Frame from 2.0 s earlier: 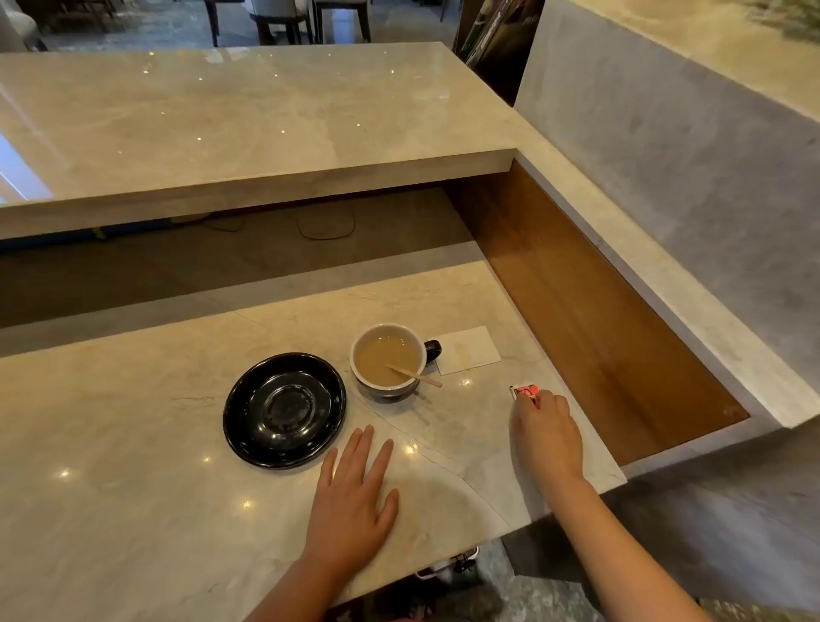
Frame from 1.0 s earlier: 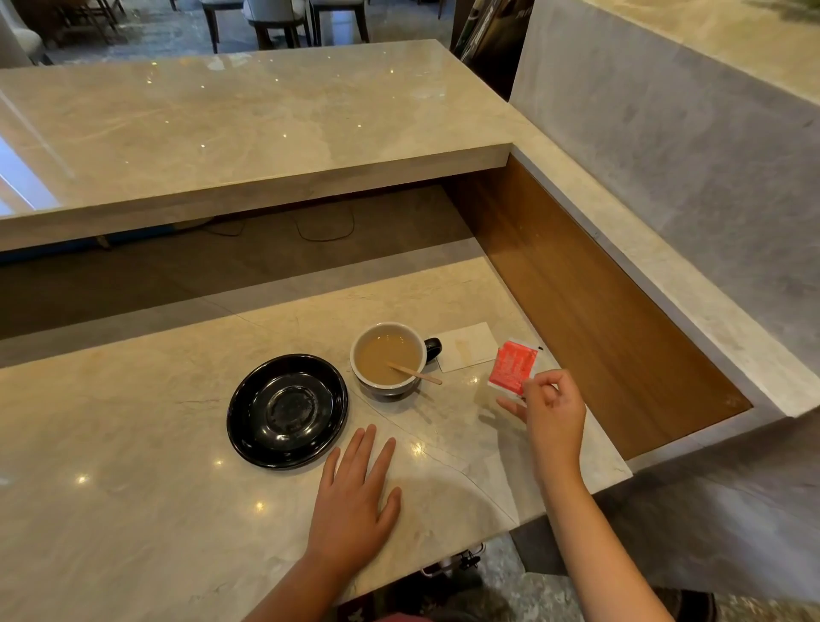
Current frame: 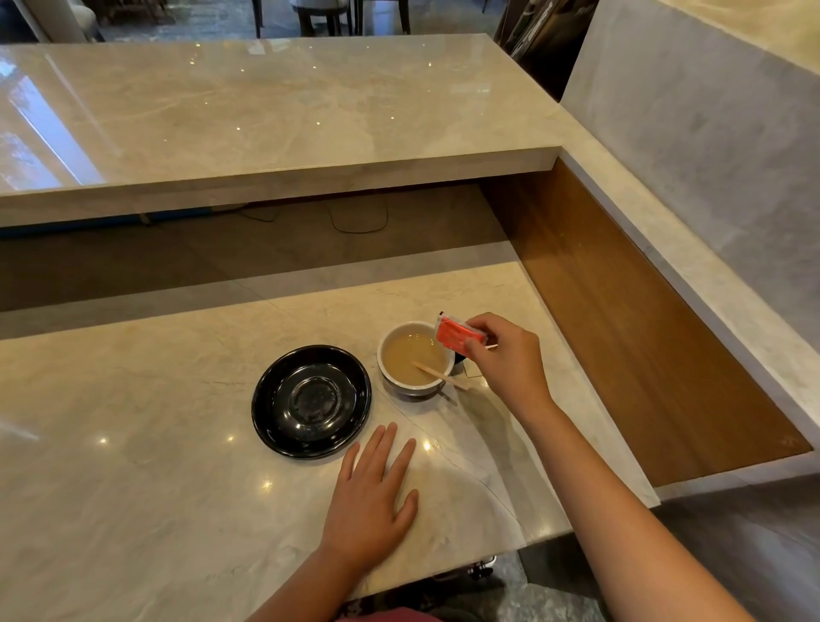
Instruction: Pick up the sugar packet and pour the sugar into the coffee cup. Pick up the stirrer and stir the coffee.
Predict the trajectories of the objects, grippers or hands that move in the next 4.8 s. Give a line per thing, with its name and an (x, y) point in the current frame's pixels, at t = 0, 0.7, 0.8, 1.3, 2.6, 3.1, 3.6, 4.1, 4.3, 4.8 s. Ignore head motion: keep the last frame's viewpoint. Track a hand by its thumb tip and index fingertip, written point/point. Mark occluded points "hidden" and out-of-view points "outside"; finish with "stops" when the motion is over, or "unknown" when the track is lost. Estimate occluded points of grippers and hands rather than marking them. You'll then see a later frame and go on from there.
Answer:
red sugar packet: (460, 336) (459, 335) (473, 336) (548, 379) (562, 428) stops
wooden stirrer: (438, 375) (438, 375) (438, 375) (438, 375) (438, 375) (435, 374) (436, 342) (426, 363) (429, 351) (444, 367)
right hand: (464, 335)/(462, 326) (473, 341)/(471, 335) (481, 345)/(482, 338) (551, 386)/(550, 385) (547, 420)/(560, 404) (450, 382)/(446, 374) (455, 339)/(447, 340) (448, 357)/(437, 357) (448, 356)/(439, 352) (459, 353)/(450, 358)

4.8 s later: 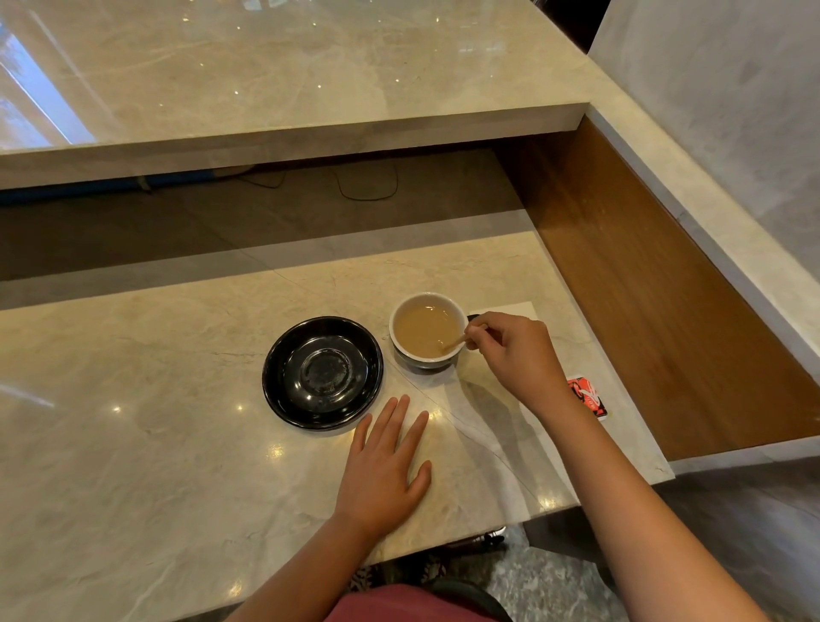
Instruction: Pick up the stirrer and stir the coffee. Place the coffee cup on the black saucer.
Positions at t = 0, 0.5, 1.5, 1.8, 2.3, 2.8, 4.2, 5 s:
wooden stirrer: (459, 340) (444, 322) (447, 323) (461, 332) (440, 342) (462, 327) (522, 341) (517, 358)
right hand: (475, 326)/(466, 331) (469, 324)/(457, 320) (467, 330)/(456, 323) (472, 331)/(467, 329) (463, 330)/(449, 332) (479, 328)/(468, 326) (544, 388)/(534, 356) (528, 395)/(518, 379)

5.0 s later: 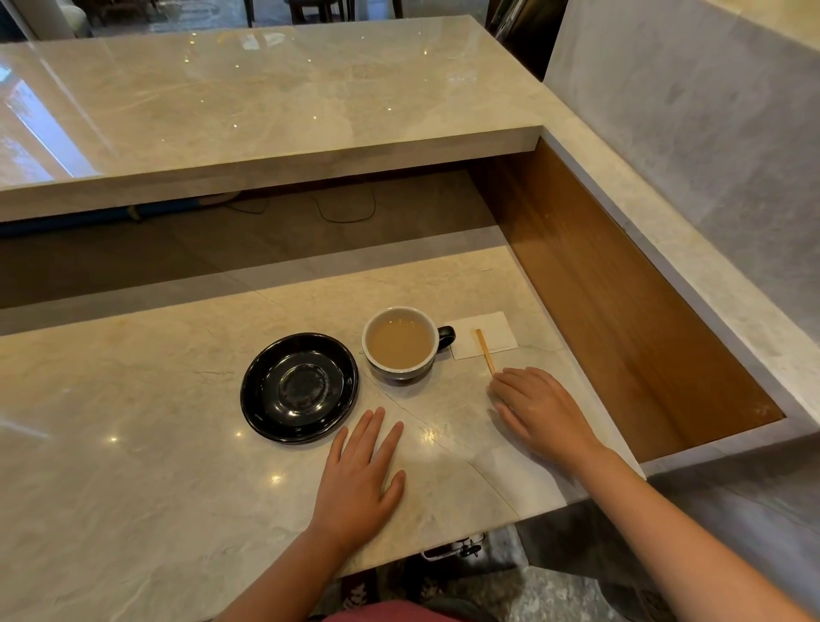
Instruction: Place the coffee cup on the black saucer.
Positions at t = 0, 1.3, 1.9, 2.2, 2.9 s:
black and white coffee cup: (400, 344) (367, 333) (289, 367) (287, 373) (286, 375)
left hand: (401, 468)/(397, 421) (377, 489)/(380, 435) (366, 496)/(370, 444) stops
right hand: (497, 401)/(490, 387) (353, 371)/(343, 297) (283, 406)/(261, 331) (282, 411)/(260, 338) (279, 420)/(259, 339)

